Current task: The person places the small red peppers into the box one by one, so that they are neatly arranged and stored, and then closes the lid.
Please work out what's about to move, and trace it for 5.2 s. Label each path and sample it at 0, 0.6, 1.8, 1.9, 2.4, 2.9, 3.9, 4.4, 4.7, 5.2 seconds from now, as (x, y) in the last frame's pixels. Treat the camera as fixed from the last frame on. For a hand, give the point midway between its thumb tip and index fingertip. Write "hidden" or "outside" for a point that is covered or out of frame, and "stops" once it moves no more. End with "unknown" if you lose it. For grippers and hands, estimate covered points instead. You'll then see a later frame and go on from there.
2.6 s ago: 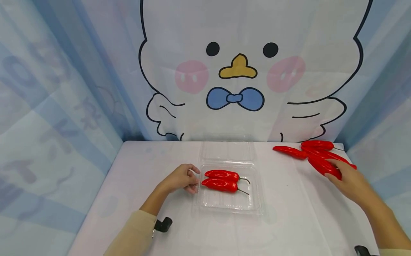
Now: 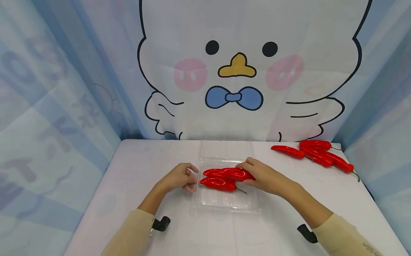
small red pepper: (235, 174) (222, 183) (217, 192) stops
right hand: (240, 177) (227, 186) (220, 192) (220, 192) (220, 193) (220, 194) (218, 193) (220, 193) (223, 190) (240, 181)

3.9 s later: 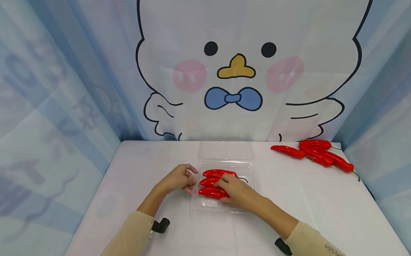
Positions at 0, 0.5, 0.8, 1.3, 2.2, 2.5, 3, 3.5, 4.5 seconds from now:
right hand: (218, 194) (220, 194) (223, 191) (239, 182) (281, 163) (286, 158) stops

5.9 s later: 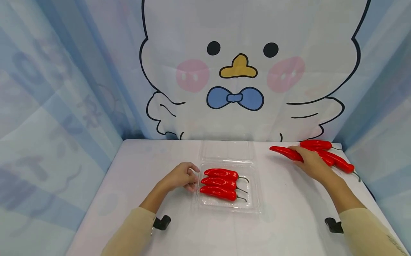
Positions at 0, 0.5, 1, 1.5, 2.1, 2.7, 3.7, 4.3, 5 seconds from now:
small red pepper: (288, 153) (281, 156) (270, 161) (256, 170) (240, 178) (228, 191) (220, 198) (219, 201) (219, 201)
right hand: (290, 157) (284, 160) (275, 166) (260, 174) (245, 181) (233, 193) (225, 200) stops

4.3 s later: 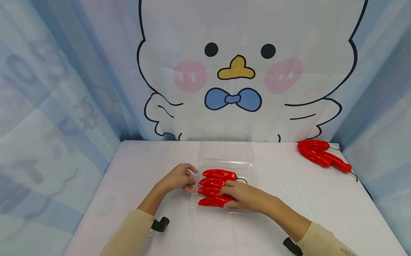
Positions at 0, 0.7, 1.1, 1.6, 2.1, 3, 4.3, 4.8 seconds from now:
right hand: (223, 203) (223, 203) (223, 203) (223, 202) (232, 194) (262, 176) (308, 154) (316, 157)

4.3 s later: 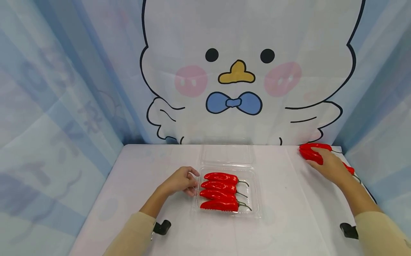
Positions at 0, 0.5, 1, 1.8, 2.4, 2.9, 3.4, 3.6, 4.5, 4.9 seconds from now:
small red pepper: (315, 156) (315, 158) (313, 162) (312, 160) (311, 161) (311, 161) (306, 162) (301, 162) (277, 160) (262, 162)
right hand: (310, 157) (318, 160) (315, 162) (315, 163) (314, 162) (314, 162) (308, 163) (304, 163) (281, 160) (267, 163)

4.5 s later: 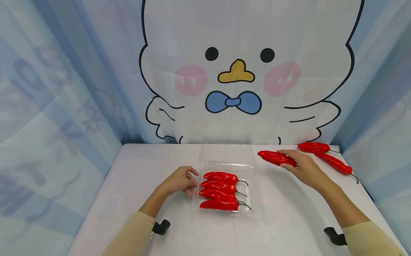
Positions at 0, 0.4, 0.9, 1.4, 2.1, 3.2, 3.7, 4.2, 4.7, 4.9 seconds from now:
small red pepper: (277, 159) (262, 161) (250, 163) (237, 166) (225, 171) (218, 174) stops
right hand: (280, 160) (267, 162) (253, 163) (241, 167) (229, 172) (221, 175) (221, 176) (222, 175) (225, 174) (230, 172)

